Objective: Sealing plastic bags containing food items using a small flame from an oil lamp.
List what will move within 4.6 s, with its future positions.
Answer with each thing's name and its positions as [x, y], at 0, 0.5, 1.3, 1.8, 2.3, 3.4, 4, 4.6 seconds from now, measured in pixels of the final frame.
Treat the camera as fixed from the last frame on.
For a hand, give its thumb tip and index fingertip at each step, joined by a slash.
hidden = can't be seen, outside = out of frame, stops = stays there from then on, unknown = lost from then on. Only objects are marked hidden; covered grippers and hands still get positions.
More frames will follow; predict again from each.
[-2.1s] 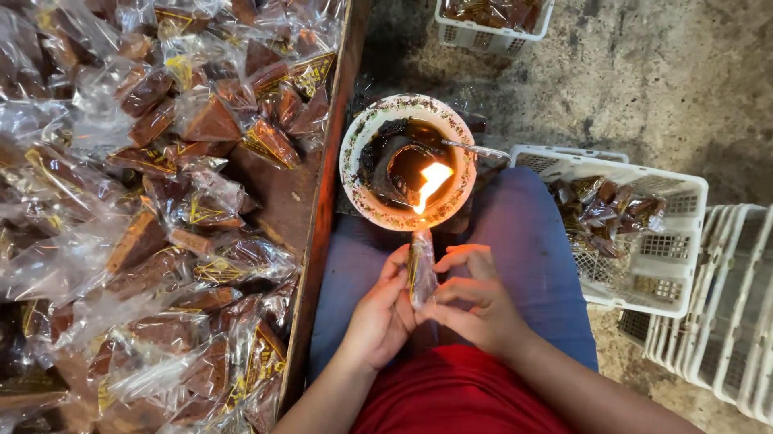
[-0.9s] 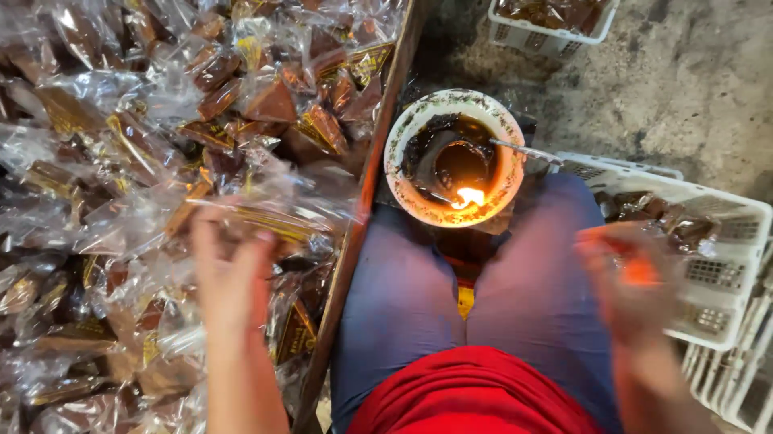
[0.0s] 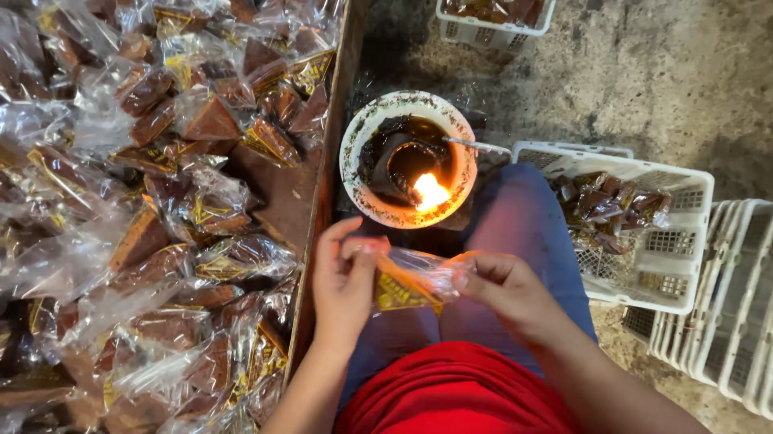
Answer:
brown food wedge in clear bag with yellow label: [408, 283] [411, 284] [433, 269] [429, 273] [433, 283] hidden hidden hidden
brown food wedge in clear bag with yellow label: [217, 209] [217, 209] [217, 209] [217, 209] [217, 209] [230, 202] [412, 321] [459, 287]
left hand: [375, 249]/[363, 226] [426, 268]/[415, 269] [426, 282]/[427, 276] [428, 288]/[421, 274] [429, 296]/[429, 280] [239, 201]/[227, 179] [407, 277]/[414, 262] [410, 284]/[408, 282]
right hand: [452, 282]/[455, 295] [429, 328]/[446, 303] [441, 234]/[437, 242] [444, 255]/[455, 256] [447, 290]/[442, 275] [549, 239]/[559, 208] [408, 340]/[398, 320] [517, 228]/[536, 198]

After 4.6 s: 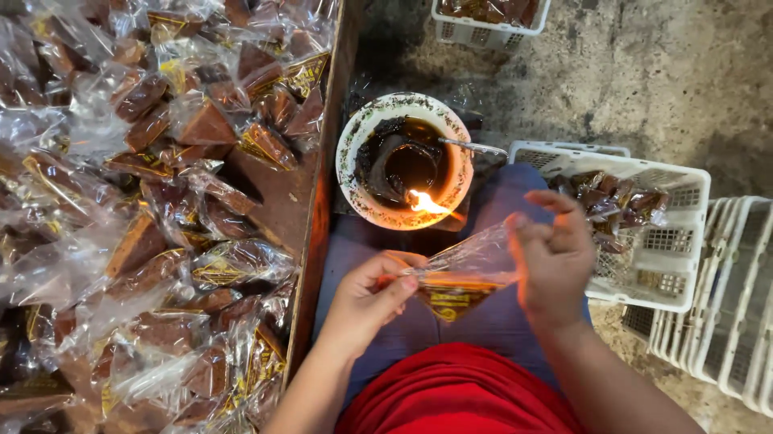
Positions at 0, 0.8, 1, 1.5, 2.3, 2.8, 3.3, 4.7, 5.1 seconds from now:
brown food wedge in clear bag with yellow label: [459, 287] [426, 285] [438, 296] [417, 274] [456, 264] [455, 284] hidden hidden hidden
brown food wedge in clear bag with yellow label: [238, 265] [238, 265] [238, 265] [238, 265] [238, 265] [238, 265] [243, 268] [440, 320] [440, 283]
left hand: [410, 284]/[408, 282] [380, 279]/[389, 261] [437, 310]/[437, 260] [415, 262]/[425, 269] [439, 289]/[462, 299] [440, 292]/[441, 269] [236, 286]/[236, 252] [425, 298]/[431, 300] [421, 311]/[416, 271]
right hand: [516, 228]/[535, 198] [467, 286]/[490, 280] [455, 298]/[459, 282] [434, 303]/[433, 257] [465, 253]/[450, 241] [477, 279]/[468, 275] [705, 234]/[671, 256] [427, 347]/[430, 309] [464, 304]/[463, 300]

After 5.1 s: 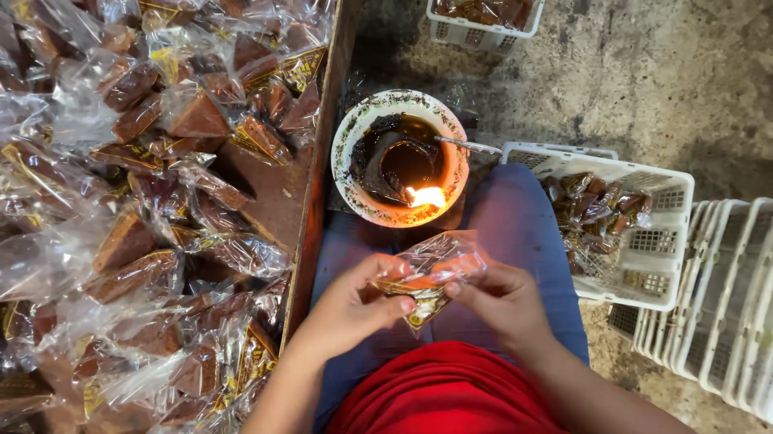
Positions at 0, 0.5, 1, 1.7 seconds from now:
left hand: [409, 307]/[404, 267] [397, 306]/[397, 270] [374, 263]/[382, 258] [410, 266]/[430, 264]
right hand: [452, 299]/[451, 295] [466, 279]/[470, 250] [485, 252]/[473, 256] [424, 308]/[422, 265]

